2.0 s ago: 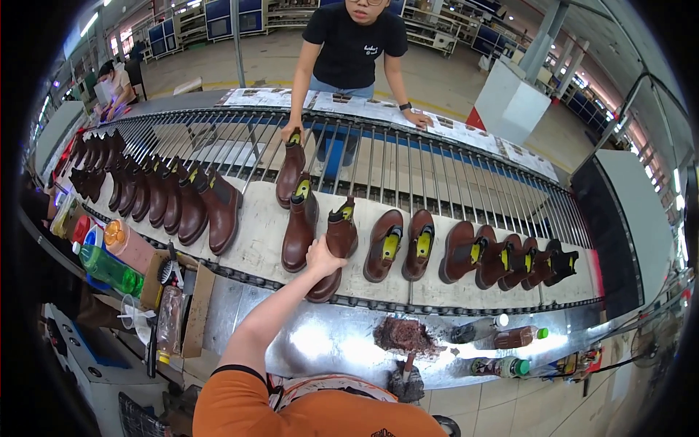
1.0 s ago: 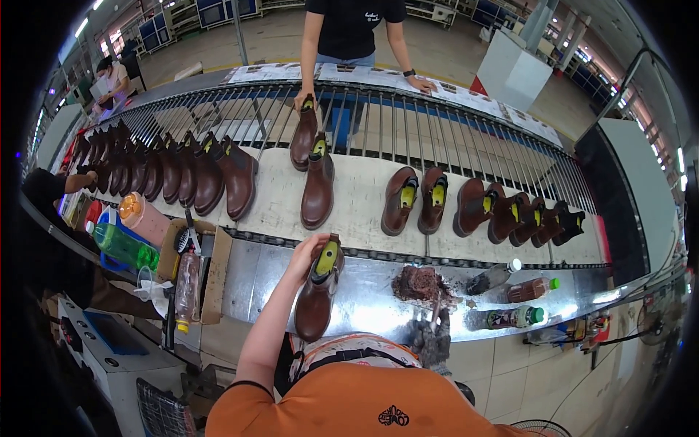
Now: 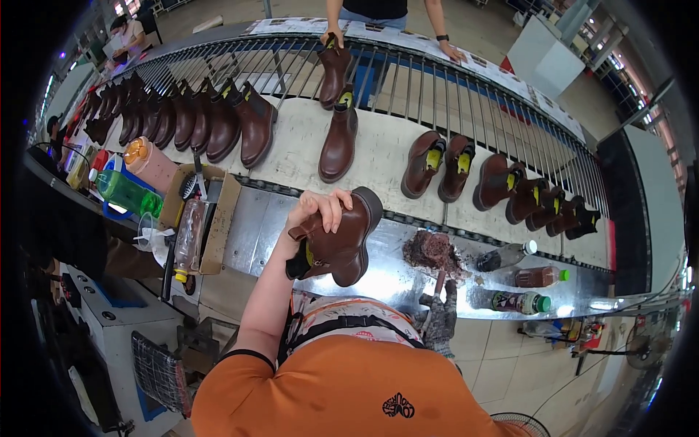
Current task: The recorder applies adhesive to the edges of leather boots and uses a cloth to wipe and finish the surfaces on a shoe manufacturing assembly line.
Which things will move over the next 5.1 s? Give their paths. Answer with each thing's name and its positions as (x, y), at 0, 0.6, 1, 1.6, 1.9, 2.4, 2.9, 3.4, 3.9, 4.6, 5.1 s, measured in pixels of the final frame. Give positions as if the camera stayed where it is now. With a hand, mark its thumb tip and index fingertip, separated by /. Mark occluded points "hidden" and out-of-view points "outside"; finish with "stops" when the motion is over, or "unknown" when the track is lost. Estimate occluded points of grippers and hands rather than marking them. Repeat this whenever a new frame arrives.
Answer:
brown leather ankle boot: (339, 235) (335, 233) (336, 241) (331, 239) (317, 232) (304, 222) (301, 218) (307, 215) (319, 212) (317, 230) (336, 246)
brown-tipped applicator brush: (439, 284) (442, 275) (395, 249) (388, 244) (367, 237) (347, 242) (354, 256) (369, 267) (379, 269) (388, 257) (382, 258)
left hand: (309, 199)/(325, 231) (313, 208)/(324, 235) (321, 218)/(329, 239) (314, 210)/(326, 239) (286, 189)/(303, 218) (260, 172)/(277, 200) (255, 170)/(271, 194) (262, 156)/(281, 174) (286, 159)/(282, 155) (291, 210)/(268, 202) (320, 270)/(301, 254)
right hand: (445, 297)/(458, 284) (440, 298)/(440, 291) (403, 291)/(398, 265) (402, 285)/(393, 260) (383, 273)/(372, 256) (364, 263)/(350, 251) (363, 270)/(356, 261) (375, 280)/(370, 271) (418, 259)/(384, 264) (398, 266)/(388, 258) (390, 267)/(381, 259)

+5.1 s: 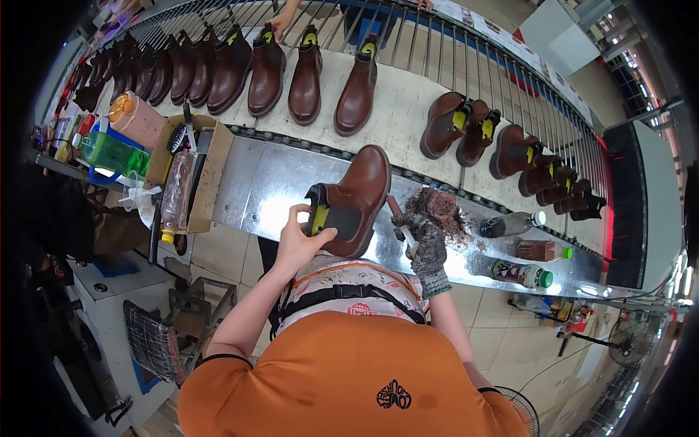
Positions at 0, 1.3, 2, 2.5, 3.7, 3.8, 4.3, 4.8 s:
brown leather ankle boot: (352, 204) (365, 189) (405, 108) (412, 117) stops
brown leather ankle boot: (357, 92) (357, 92) (357, 92) (357, 92) (360, 100) (357, 106) (330, 188) (326, 192)
brown-tipped applicator brush: (401, 220) (422, 261) (424, 247) (426, 249) (423, 254) (424, 251) stops
left hand: (334, 231)/(310, 212) (347, 199)/(357, 207) (410, 116)/(395, 105) (386, 98)/(365, 77) (371, 102)/(349, 87) (368, 110)/(349, 98) (340, 200)/(323, 175) (325, 139)/(335, 134)
right hand: (409, 230)/(399, 220) (437, 280)/(429, 262) (416, 256)/(412, 248) (412, 256)/(417, 247) (405, 260)/(409, 253) stops

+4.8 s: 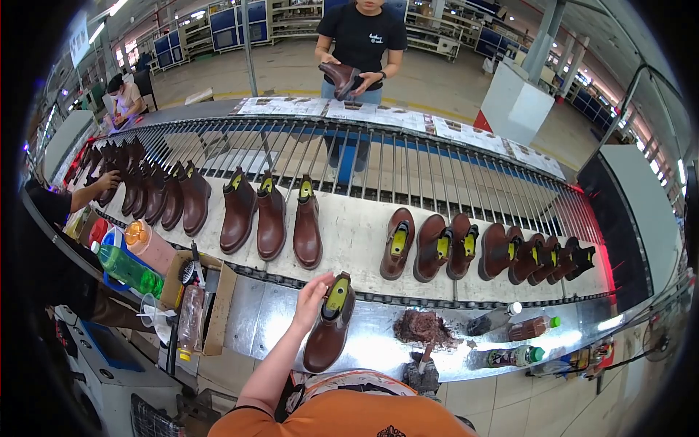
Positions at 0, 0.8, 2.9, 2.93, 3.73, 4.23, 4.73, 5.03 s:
brown leather ankle boot: (330, 326) (324, 328) (319, 324) (318, 324) (329, 335) (329, 341) stops
brown-tipped applicator brush: (425, 356) (423, 353) (410, 357) (411, 358) (412, 350) (403, 338) (379, 341) (379, 340)
left hand: (323, 282)/(332, 274) (311, 259)/(327, 284) (306, 255)/(322, 278) (306, 255)/(321, 278) (308, 321)/(317, 333) (312, 334)/(319, 342) (315, 344)/(322, 347) (316, 344)/(323, 347)
right hand: (410, 367)/(414, 359) (408, 366)/(413, 357) (401, 368)/(409, 357) (401, 369)/(411, 355) (407, 369)/(418, 351) (410, 372)/(407, 349) (393, 376)/(381, 354) (398, 370)/(387, 349)

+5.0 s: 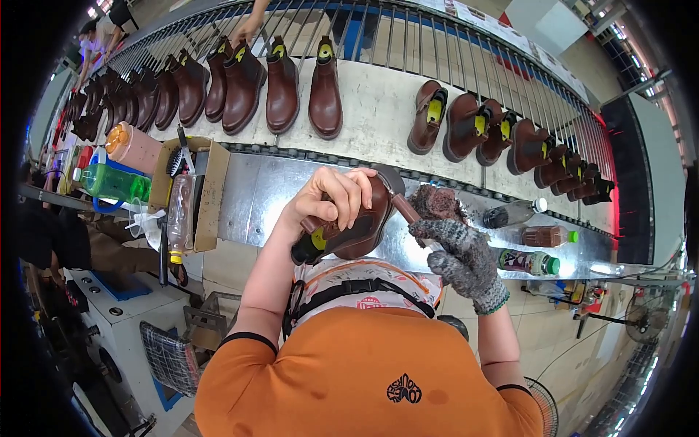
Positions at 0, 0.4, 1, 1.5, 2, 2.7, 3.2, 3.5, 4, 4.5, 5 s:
brown leather ankle boot: (351, 219) (343, 213) (316, 186) (313, 184) (322, 184) (331, 201) (339, 207) (342, 209) (344, 205) (342, 197) (386, 100)
brown-tipped applicator brush: (411, 217) (408, 215) (375, 219) (381, 229) (390, 235) (401, 217) (382, 217) (388, 232) (401, 257) (423, 257) (425, 244)
left hand: (334, 220)/(340, 226) (321, 205)/(330, 214) (267, 136)/(279, 161) (259, 128)/(275, 143) (275, 137)/(279, 129) (304, 199)/(278, 190) (328, 243)/(311, 221) (339, 253)/(327, 230) (346, 237)/(337, 226) (335, 218)/(334, 212) (389, 108)/(378, 103)
right hand: (431, 259)/(419, 230) (434, 247)/(414, 228) (384, 232)/(375, 224) (384, 247)/(380, 229) (420, 224)/(390, 230) (408, 229)/(400, 220) (393, 232)/(380, 219) (401, 238)/(389, 234) (411, 279)/(406, 270) (435, 274)/(435, 251) (414, 254)/(425, 233)

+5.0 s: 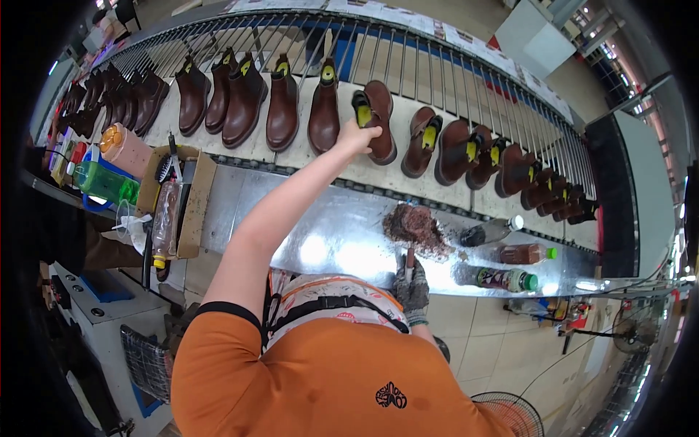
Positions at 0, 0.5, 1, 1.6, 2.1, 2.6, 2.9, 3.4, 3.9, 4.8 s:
brown leather ankle boot: (377, 120) (386, 130) stops
brown leather ankle boot: (323, 111) (323, 111) (323, 111) (323, 111) (323, 111) (323, 111) (323, 111) (323, 111) (330, 111) (296, 205)
left hand: (380, 129)/(368, 123) (376, 143)/(365, 119) (343, 133)/(316, 114) (382, 175)/(373, 141) (374, 172)/(371, 144) (366, 185)/(358, 159) (357, 172)/(355, 162) (361, 147)/(349, 141) (350, 121)/(315, 105) (310, 224)/(292, 192)
right hand: (399, 273)/(410, 253) (400, 272)/(408, 262) stops

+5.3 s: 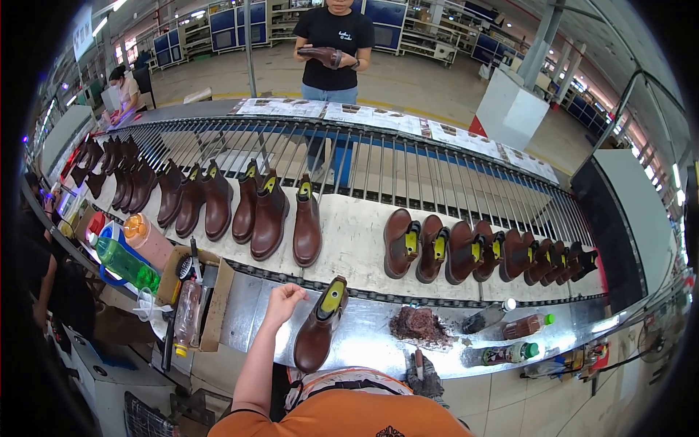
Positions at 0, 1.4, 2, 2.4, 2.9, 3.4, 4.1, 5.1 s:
brown-tipped applicator brush: (419, 364) (418, 363) (418, 360) (422, 359) (422, 355) (424, 350) (421, 353) (395, 332)
left hand: (306, 293)/(307, 293) (333, 261)/(344, 284) (334, 261)/(344, 286) (321, 258)/(329, 292) (291, 285)/(303, 311) (289, 301)/(301, 320) (282, 304)/(297, 322) (288, 313)/(302, 330)
right hand: (411, 368)/(420, 354) (410, 372)/(423, 353) (411, 371)/(423, 354) (416, 368)/(428, 354) (406, 370)/(421, 349) (412, 371)/(428, 351) (417, 367)/(426, 356) (401, 366)/(400, 351)

